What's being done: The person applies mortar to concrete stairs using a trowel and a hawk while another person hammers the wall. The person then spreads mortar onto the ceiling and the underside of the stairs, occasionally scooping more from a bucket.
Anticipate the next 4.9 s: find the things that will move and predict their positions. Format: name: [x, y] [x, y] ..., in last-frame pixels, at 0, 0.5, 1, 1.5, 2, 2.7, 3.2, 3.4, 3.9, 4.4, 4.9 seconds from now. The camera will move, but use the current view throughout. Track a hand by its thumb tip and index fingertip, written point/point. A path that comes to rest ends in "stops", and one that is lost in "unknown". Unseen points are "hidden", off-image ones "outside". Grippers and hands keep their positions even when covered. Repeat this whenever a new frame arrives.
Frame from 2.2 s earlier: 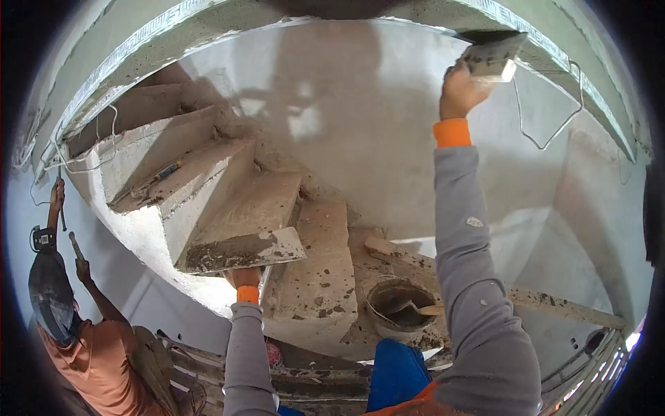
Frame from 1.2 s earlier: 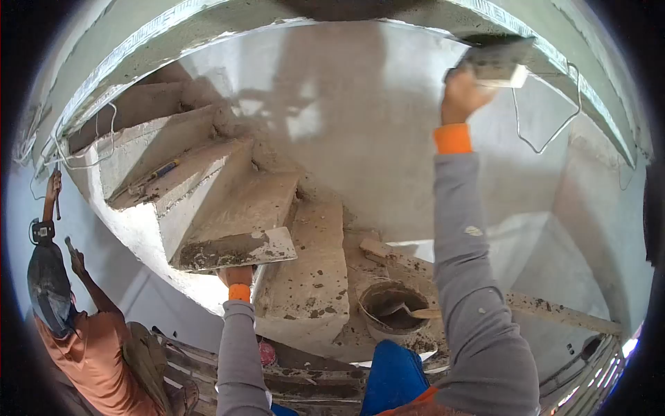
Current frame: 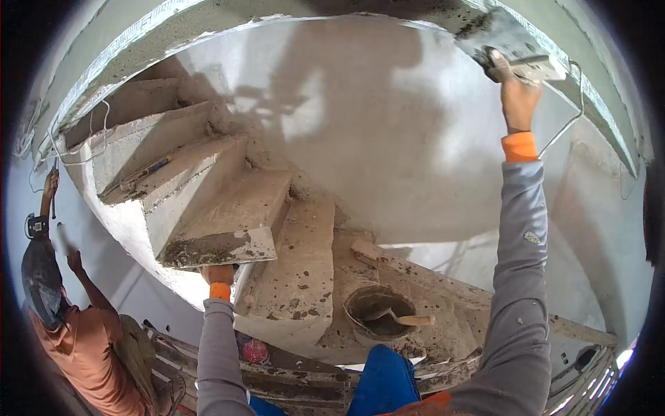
wide metal plastering trowel with wooden grip: [508, 47] [501, 47] [485, 38] [459, 22] [465, 25] [428, 16] [399, 12] [442, 23] [437, 26] [351, 16] [359, 25]
right hand: [498, 54]/[506, 55] [485, 47]/[489, 52] [469, 38]/[474, 46] [445, 29]/[453, 33] [448, 36]/[461, 56] [407, 27]/[426, 42] [376, 17]/[392, 22] [422, 23]/[430, 27] [412, 33]/[426, 27] [346, 21]/[356, 6] [355, 23]/[371, 4]

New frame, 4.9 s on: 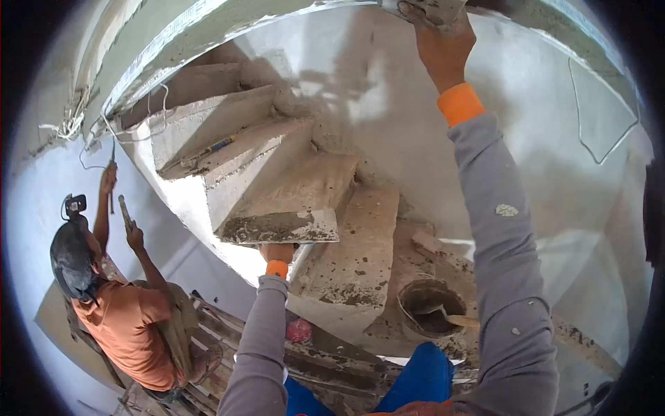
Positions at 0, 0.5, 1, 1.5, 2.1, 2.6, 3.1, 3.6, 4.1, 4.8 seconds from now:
wide metal plastering trowel with wooden grip: [426, 9] outside [381, 1] [354, 27] [284, 4] outside [209, 85] [444, 131] [599, 112] [560, 59]
right hand: [422, 7]/outside [416, 1]/outside [374, 0]/outside [364, 41]/[379, 33] [281, 11]/outside [292, 7]/outside [227, 80]/[223, 77] [440, 135]/[444, 134] [589, 111]/[593, 110] [542, 62]/[555, 59]

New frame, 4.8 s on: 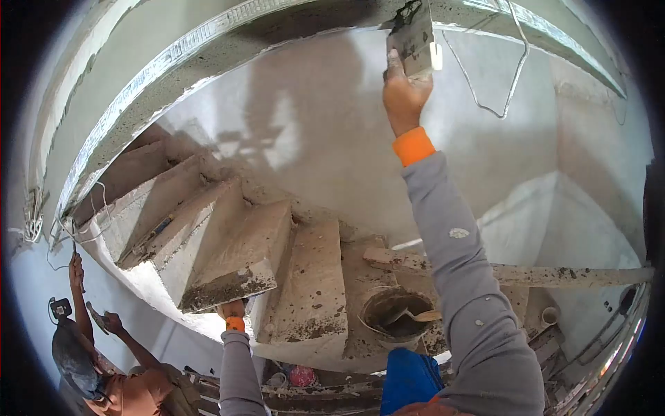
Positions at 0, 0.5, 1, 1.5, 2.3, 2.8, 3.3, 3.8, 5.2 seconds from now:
wide metal plastering trowel with wooden grip: [415, 40] [407, 34] [288, 106] [421, 295] [431, 287] [429, 299] [451, 297] [480, 269] [432, 36]
right hand: [394, 53]/[410, 42] [375, 45]/[393, 33] [277, 131]/[283, 121] [429, 300]/[420, 290] [435, 294]/[434, 285] [432, 304]/[426, 292] [452, 312]/[449, 302] [479, 282]/[485, 276] [406, 42]/[414, 35]

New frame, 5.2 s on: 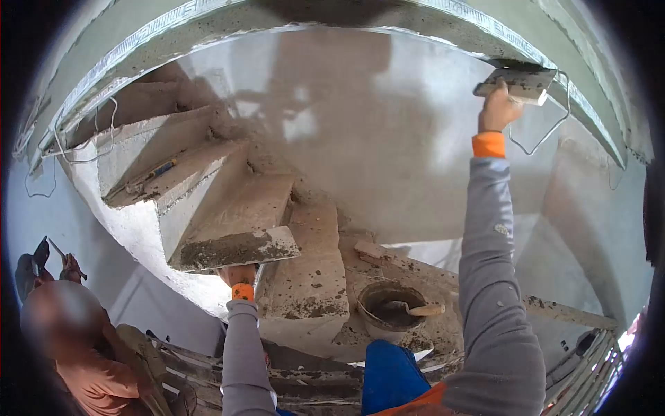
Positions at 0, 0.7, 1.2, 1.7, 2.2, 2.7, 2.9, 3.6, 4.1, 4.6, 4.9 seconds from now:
rectangular mortar hawk: [240, 250] [237, 253] [233, 254] [236, 251] [238, 249] [237, 252] [236, 251] [238, 251] [236, 250] [224, 252] [226, 250]
wide metal plastering trowel with wooden grip: [516, 83] [352, 121] [391, 57] [453, 68] [282, 56] [522, 106] [530, 107] [523, 91] [563, 179] [578, 130] [557, 118]
left hand: [252, 254]/[240, 245] [250, 254]/[241, 245] [243, 254]/[235, 245] [252, 251]/[240, 240] [248, 251]/[240, 242] [250, 255]/[240, 249] [245, 255]/[237, 248] [249, 254]/[237, 247] [245, 256]/[237, 250] [233, 263]/[226, 251] [236, 261]/[228, 249]
right hand: [497, 79]/[503, 76] [345, 135]/[348, 119] [365, 53]/[377, 47] [427, 64]/[437, 59] [272, 73]/[287, 54] [510, 101]/[514, 102] [525, 98]/[530, 98] [519, 80]/[520, 80] [554, 189]/[565, 174] [569, 126]/[573, 128] [548, 113]/[549, 113]

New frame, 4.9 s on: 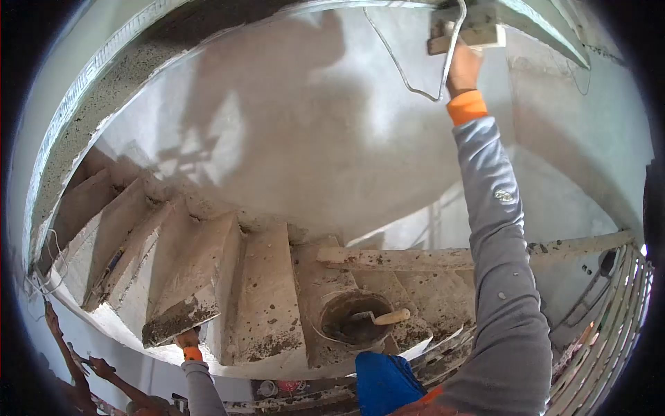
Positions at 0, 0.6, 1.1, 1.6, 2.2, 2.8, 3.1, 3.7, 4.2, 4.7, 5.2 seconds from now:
wide metal plastering trowel with wooden grip: [467, 28] [471, 22] [514, 59] [531, 36] [533, 45] [506, 33] [462, 24] [504, 135] [363, 8] [226, 58] [89, 156]
right hand: [448, 28]/[451, 28] [455, 30]/[452, 26] [502, 55]/[506, 51] [515, 45]/[515, 39] [515, 47]/[515, 40] [486, 37]/[490, 33] [446, 37]/[443, 29] [473, 148]/[483, 121] [333, 14]/[342, 7] [208, 89]/[217, 76] [90, 181]/[85, 152]

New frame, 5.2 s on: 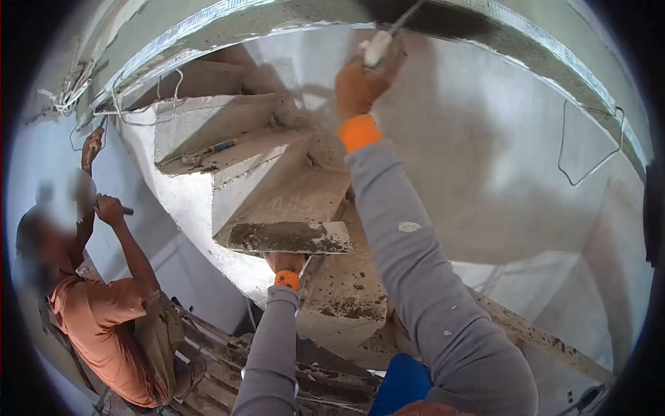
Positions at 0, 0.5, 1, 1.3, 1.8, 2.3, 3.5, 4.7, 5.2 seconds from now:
rectangular mortar hawk: [289, 237] [288, 238] [277, 239] [286, 238] [284, 240] [287, 238] [394, 270] [409, 340] [402, 337]
wide metal plastering trowel with wooden grip: [390, 36] [445, 40] [208, 101] [366, 207] [396, 292] [424, 286] [476, 295] [441, 302] [420, 310]
left hand: [303, 241]/[292, 230] [302, 241]/[292, 230] [303, 242]/[291, 231] [303, 242]/[292, 230] [296, 245]/[288, 231] [302, 247]/[292, 232] [402, 276]/[406, 270] [412, 337]/[417, 323] [411, 329]/[416, 316]
right hand: [361, 53]/[390, 30] [411, 44]/[444, 34] [234, 119]/[219, 83] [352, 225]/[356, 211] [384, 307]/[388, 296] [413, 305]/[414, 297] [470, 306]/[471, 302] [447, 305]/[449, 298] [437, 329]/[436, 317]

